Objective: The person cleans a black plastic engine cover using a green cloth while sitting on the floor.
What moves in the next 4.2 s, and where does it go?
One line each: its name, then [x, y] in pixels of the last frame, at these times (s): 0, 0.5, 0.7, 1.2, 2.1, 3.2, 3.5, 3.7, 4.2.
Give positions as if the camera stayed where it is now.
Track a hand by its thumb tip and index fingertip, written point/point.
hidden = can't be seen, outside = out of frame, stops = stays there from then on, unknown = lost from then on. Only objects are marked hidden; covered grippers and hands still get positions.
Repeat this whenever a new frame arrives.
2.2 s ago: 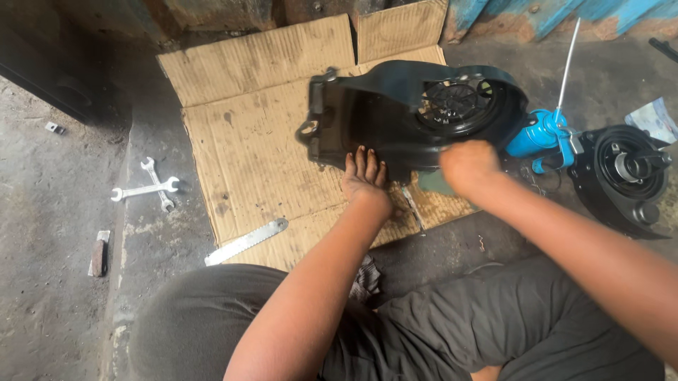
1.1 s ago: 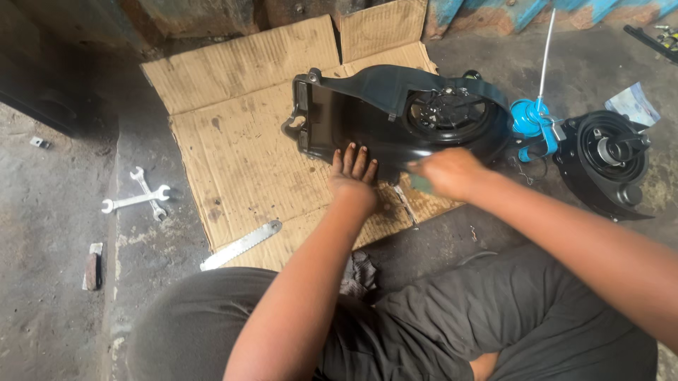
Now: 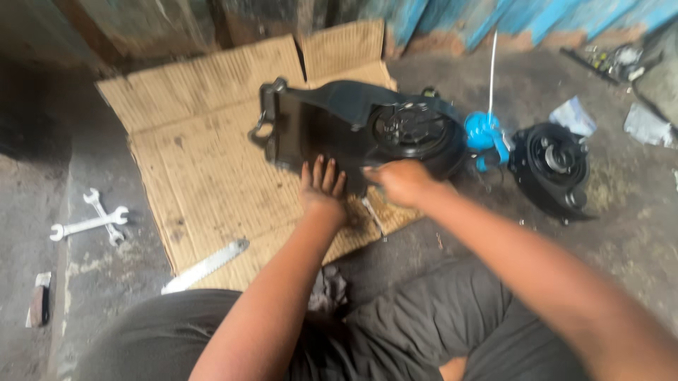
black plastic engine cover with round grille: [362, 132] [343, 127] [331, 108] [326, 112] [330, 109] [330, 109] [330, 109] [330, 109] [336, 100]
green cloth: [375, 185] [392, 196] [395, 192] [391, 183] [437, 195] [369, 203] [465, 146] [533, 131] [465, 141]
left hand: [360, 221]/[342, 171] [360, 199]/[340, 171] [363, 139]/[346, 162] [353, 124]/[354, 143] [451, 196]/[459, 177] [479, 263]/[470, 216] [505, 278]/[519, 226] [311, 159]/[302, 148] [273, 95]/[252, 91]
right hand: [391, 183]/[363, 169] [397, 200]/[381, 189] [392, 167]/[377, 150] [408, 154]/[377, 126] [476, 119]/[493, 73] [445, 174]/[418, 162] [540, 118]/[513, 103] [584, 93]/[557, 78] [514, 94]/[495, 89]

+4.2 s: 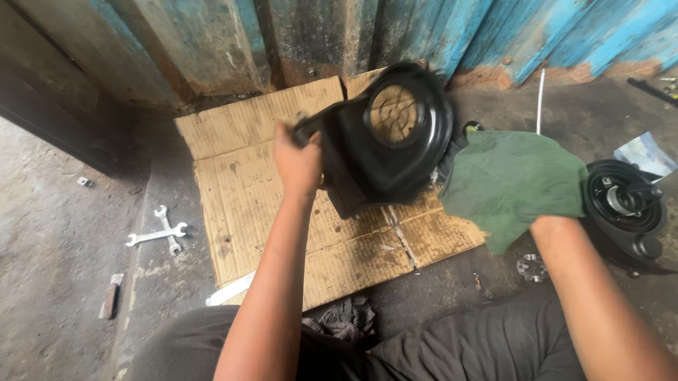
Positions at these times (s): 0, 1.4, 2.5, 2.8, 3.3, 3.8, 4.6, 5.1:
black plastic engine cover with round grille: [373, 143] [406, 137] [403, 133] [405, 131] [402, 128] [406, 127] [389, 106] [413, 81]
green cloth: [511, 182] [398, 213] [394, 214] [392, 215] [389, 212] [388, 208] [575, 159] [491, 166]
left hand: [318, 135]/[299, 131] [367, 136]/[378, 114] [362, 135]/[371, 117] [360, 135]/[369, 114] [346, 136]/[349, 125] [350, 141]/[353, 132] [313, 122]/[314, 113] [307, 108]/[305, 98]
right hand: [567, 136]/[544, 130] [375, 209]/[375, 195] [365, 226]/[369, 195] [364, 204]/[373, 204] [365, 220]/[369, 198] [377, 213]/[374, 192] [633, 138]/[605, 126] [518, 142]/[491, 143]

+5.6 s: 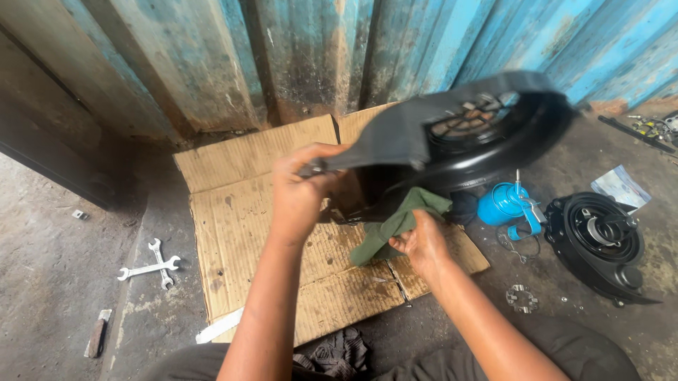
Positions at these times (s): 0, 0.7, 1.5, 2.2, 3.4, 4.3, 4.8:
black plastic engine cover with round grille: [429, 148] [442, 149] [465, 147] [420, 128] [451, 115] [425, 117] [426, 120]
green cloth: [400, 220] [405, 221] [413, 221] [384, 227] [415, 200] [386, 224] [423, 217]
left hand: [338, 171]/[347, 152] [354, 183]/[360, 166] [370, 191]/[383, 165] [322, 154]/[323, 131] [357, 164]/[357, 140] [340, 151]/[340, 140] [356, 164]/[357, 153]
right hand: [410, 204]/[399, 206] [417, 203]/[418, 195] [427, 200]/[424, 192] [405, 216]/[400, 206] [421, 189]/[420, 186] [391, 217]/[393, 208] [442, 184]/[428, 175]

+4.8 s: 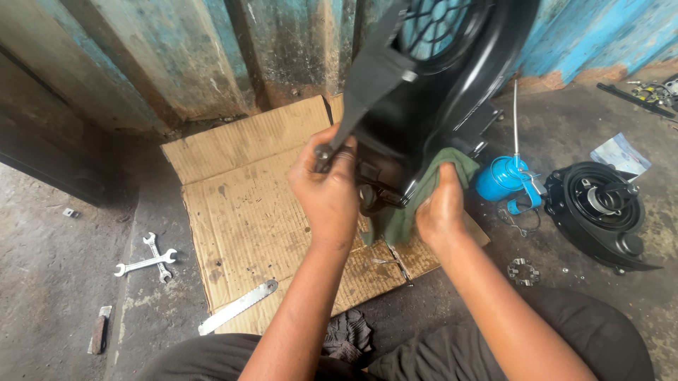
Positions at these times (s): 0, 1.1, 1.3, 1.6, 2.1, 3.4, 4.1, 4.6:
black plastic engine cover with round grille: [424, 90] [355, 86] [367, 113] [392, 151] [392, 156] [357, 157] [354, 164] [358, 176]
green cloth: [422, 196] [444, 161] [414, 175] [389, 202] [383, 211] [382, 305] [368, 299] [368, 297]
left hand: [350, 142]/[350, 130] [268, 125]/[264, 108] [291, 140]/[295, 122] [335, 160]/[340, 147] [332, 158]/[337, 146] [284, 170]/[282, 160] [287, 176]/[286, 172] [292, 170]/[292, 168]
right hand: [441, 161]/[426, 152] [474, 142]/[461, 132] [411, 193]/[424, 174] [376, 221]/[380, 215] [385, 206]/[378, 201] [387, 308]/[390, 305] [367, 291]/[368, 289] [361, 288]/[345, 281]

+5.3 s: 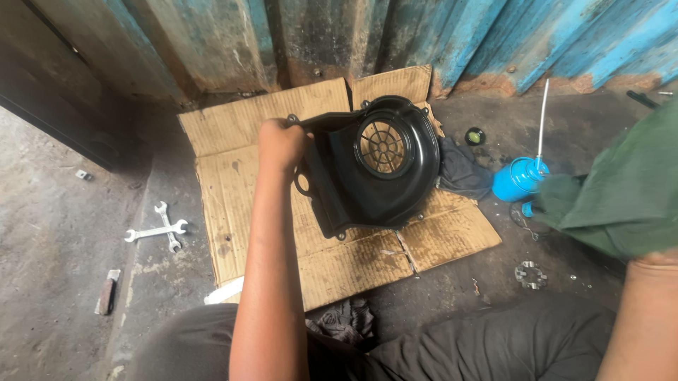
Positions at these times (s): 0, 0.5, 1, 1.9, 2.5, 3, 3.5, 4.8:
black plastic engine cover with round grille: [366, 167] [372, 168] [372, 167] [377, 166] [389, 172] [390, 171] [395, 171] [381, 180]
green cloth: [620, 190] [432, 233] [437, 239] [474, 233] stops
left hand: [304, 134]/[304, 136] [313, 133]/[312, 133] [316, 133]/[314, 133] [321, 130]/[319, 127] [340, 137]/[337, 137] [336, 137]/[335, 137] [344, 139]/[343, 136] [324, 142]/[323, 148]
right hand: [586, 170]/[571, 161] [423, 197]/[418, 194] [425, 201]/[425, 177] [479, 162]/[483, 159] [405, 189]/[407, 190] [399, 208]/[402, 187] [384, 203]/[387, 180] [417, 194]/[422, 193]

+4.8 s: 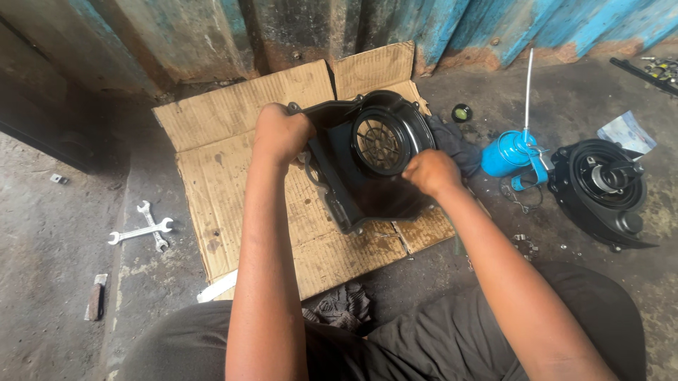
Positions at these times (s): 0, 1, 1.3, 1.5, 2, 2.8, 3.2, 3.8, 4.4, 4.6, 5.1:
black plastic engine cover with round grille: [368, 161] [374, 162] [372, 161] [370, 166] [375, 163] [370, 159] [364, 154] [334, 170] stops
green cloth: [458, 243] [458, 243] [458, 243] [458, 243] [458, 243] [458, 243] [458, 243] [465, 177] [478, 167] [498, 179] [436, 157]
left hand: [306, 126]/[305, 132] [315, 119]/[310, 121] [320, 125]/[313, 123] [322, 130]/[315, 127] [330, 126]/[324, 118] [316, 126]/[313, 121] [301, 112]/[279, 103] [321, 96]/[304, 71] [480, 196]/[469, 193] [484, 207]/[475, 216] [417, 105]/[434, 110]
right hand: [406, 174]/[411, 172] [372, 138]/[369, 128] [368, 139]/[366, 134] [368, 150]/[366, 141] [404, 193]/[389, 183] [377, 178]/[372, 176] [462, 136]/[457, 126] [504, 108]/[506, 104] [497, 111]/[506, 106] [544, 94]/[560, 90] [503, 111]/[501, 110]

